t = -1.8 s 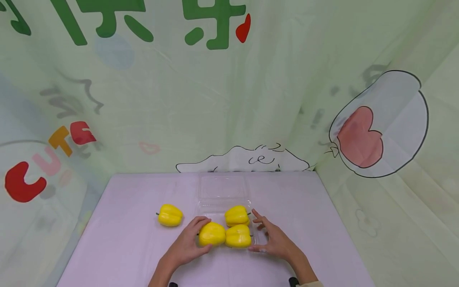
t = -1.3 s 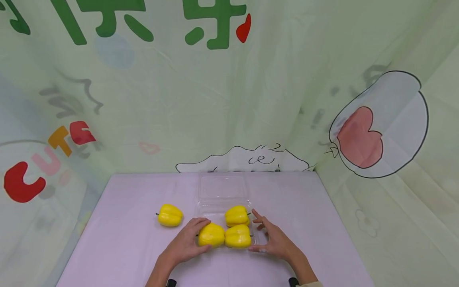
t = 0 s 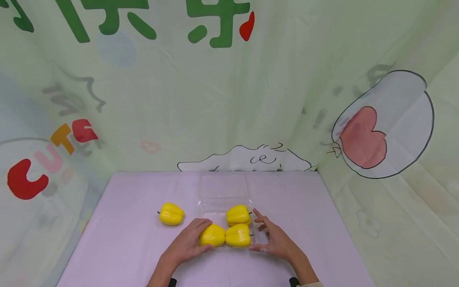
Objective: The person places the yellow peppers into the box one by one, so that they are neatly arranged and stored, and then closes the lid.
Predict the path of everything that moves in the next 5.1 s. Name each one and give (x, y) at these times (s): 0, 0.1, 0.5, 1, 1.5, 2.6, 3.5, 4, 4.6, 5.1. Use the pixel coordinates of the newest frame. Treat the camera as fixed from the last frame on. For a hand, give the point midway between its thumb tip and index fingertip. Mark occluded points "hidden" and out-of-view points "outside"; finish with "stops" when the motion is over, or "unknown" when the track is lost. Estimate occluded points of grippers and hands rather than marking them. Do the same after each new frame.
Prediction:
left hand: (223, 234) (223, 234) (223, 234) (221, 232) (221, 232) (221, 232) (220, 233) (220, 232) (220, 232) (196, 215)

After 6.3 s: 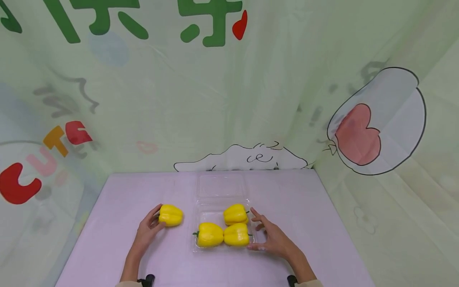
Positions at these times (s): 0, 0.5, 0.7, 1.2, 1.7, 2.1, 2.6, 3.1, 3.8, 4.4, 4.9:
yellow bell pepper: (171, 215) (171, 216) (171, 216) (174, 215) (182, 209) (196, 209) (204, 210) (208, 211) (212, 212) stops
left hand: (175, 212) (176, 215) (176, 215) (180, 215) (188, 209) (202, 209) (210, 208) (214, 209) (218, 210) stops

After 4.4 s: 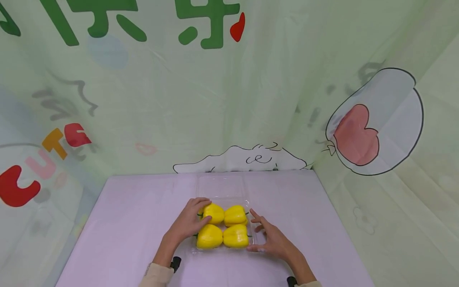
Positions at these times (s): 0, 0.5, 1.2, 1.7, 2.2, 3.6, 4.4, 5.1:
left hand: (222, 210) (220, 210) (219, 210) (217, 207) (202, 198) (206, 195) (205, 199) (203, 210)

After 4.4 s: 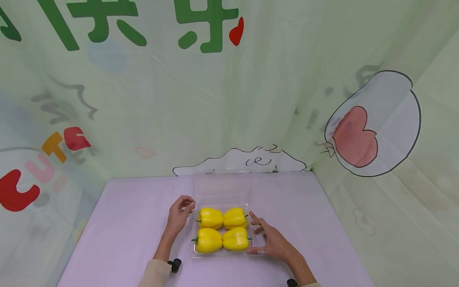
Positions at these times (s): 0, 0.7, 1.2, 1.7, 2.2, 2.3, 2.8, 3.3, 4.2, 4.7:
clear plastic box with hinged lid: (222, 218) (223, 228) stops
left hand: (205, 201) (203, 213) (204, 221) (206, 237) stops

